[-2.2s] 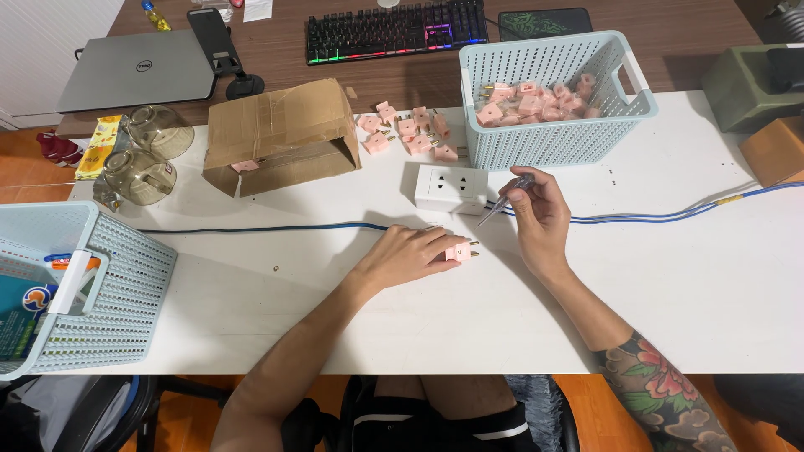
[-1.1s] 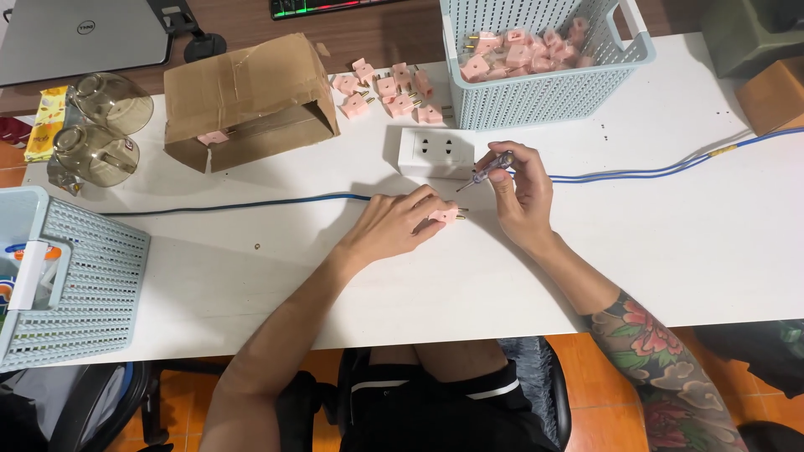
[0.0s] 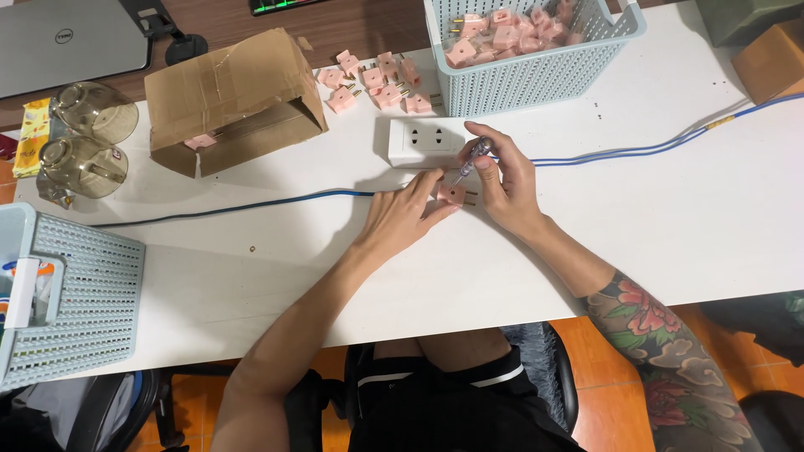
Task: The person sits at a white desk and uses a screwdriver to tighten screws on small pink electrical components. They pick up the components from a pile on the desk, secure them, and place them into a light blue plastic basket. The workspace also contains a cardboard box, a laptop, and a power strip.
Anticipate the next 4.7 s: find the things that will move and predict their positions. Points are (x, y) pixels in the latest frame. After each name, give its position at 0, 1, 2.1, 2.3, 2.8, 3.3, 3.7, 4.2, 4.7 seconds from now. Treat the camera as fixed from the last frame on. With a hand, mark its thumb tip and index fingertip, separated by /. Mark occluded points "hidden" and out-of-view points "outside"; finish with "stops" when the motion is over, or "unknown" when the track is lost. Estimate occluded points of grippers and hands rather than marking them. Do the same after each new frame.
clear-handled screwdriver: (471, 159) (461, 172) (457, 179) (457, 179) (452, 181) (454, 189) stops
pink electrical plug: (452, 193) (448, 201) (443, 203) (442, 202) (440, 204) (449, 208) stops
left hand: (453, 210)/(441, 178) (452, 214)/(441, 196) (450, 218)/(441, 199) (451, 217)/(439, 197) (452, 219)/(437, 209) (455, 216)/(441, 206) stops
right hand: (480, 158)/(472, 123) (455, 177)/(453, 149) (449, 183)/(449, 162) (448, 185)/(448, 166) (439, 192)/(443, 165) (448, 183)/(447, 169) (440, 194)/(438, 174) (444, 193)/(437, 177) (454, 183)/(439, 172)

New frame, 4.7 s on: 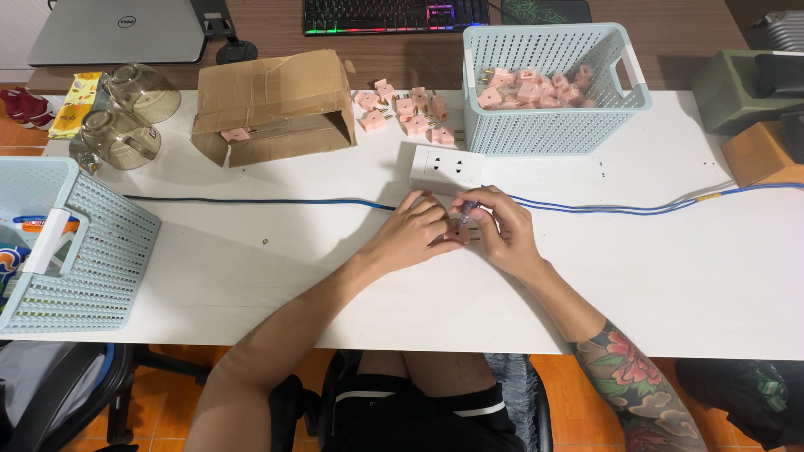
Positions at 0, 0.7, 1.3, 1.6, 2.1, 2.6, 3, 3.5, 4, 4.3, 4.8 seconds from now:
clear-handled screwdriver: (465, 213) (464, 214) (464, 214) (465, 212) (467, 212) (465, 212) (462, 212) (464, 210) (473, 207) (507, 189) (509, 190)
left hand: (459, 246)/(451, 228) (462, 244)/(453, 228) (459, 246)/(452, 228) (460, 246)/(453, 228) (458, 246)/(454, 227) (458, 245)/(454, 227) (463, 245)/(452, 230) (461, 245)/(453, 228) (457, 245)/(454, 228) (457, 229)/(456, 219) (449, 215)/(461, 206)
right hand: (471, 208)/(459, 196) (457, 215)/(455, 201) (466, 210)/(458, 193) (463, 212)/(456, 193) (470, 208)/(459, 190) (466, 210)/(461, 190) (454, 215)/(456, 195) (460, 212)/(458, 190) (472, 204)/(473, 177) (511, 184)/(516, 156) (489, 186)/(488, 176)

